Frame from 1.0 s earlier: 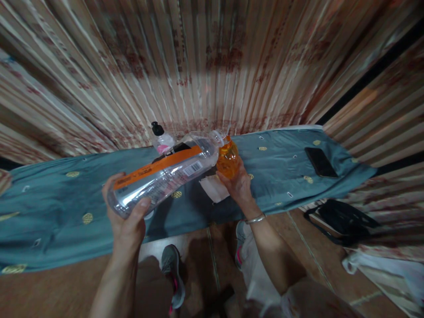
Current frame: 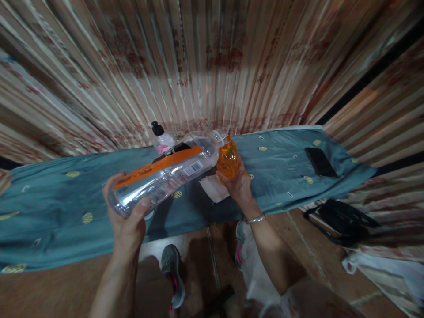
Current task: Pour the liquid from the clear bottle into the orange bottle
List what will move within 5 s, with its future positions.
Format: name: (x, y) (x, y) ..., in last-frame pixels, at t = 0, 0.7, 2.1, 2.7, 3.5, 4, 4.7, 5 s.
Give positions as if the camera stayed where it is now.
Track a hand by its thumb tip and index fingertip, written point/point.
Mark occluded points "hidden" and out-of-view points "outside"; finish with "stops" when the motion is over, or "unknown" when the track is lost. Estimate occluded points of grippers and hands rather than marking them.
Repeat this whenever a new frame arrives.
clear bottle with orange label: (165, 178) (166, 178) (173, 176) (175, 175) (179, 174) (178, 174) (169, 181) (165, 182)
left hand: (150, 197)/(119, 176) (150, 196)/(121, 176) (157, 195)/(132, 175) (157, 194)/(133, 175) (162, 192)/(142, 174) (167, 198)/(139, 174) (153, 201)/(127, 180) (153, 201)/(122, 180)

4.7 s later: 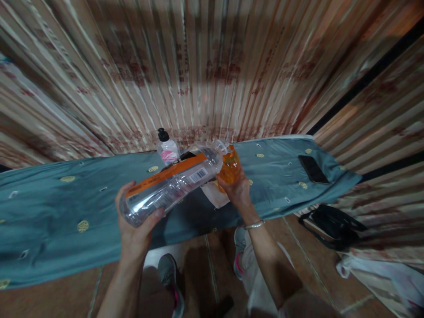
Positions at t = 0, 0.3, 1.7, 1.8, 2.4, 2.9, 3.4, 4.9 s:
left hand: (160, 206)/(131, 185) (161, 206)/(128, 185) (170, 204)/(131, 178) stops

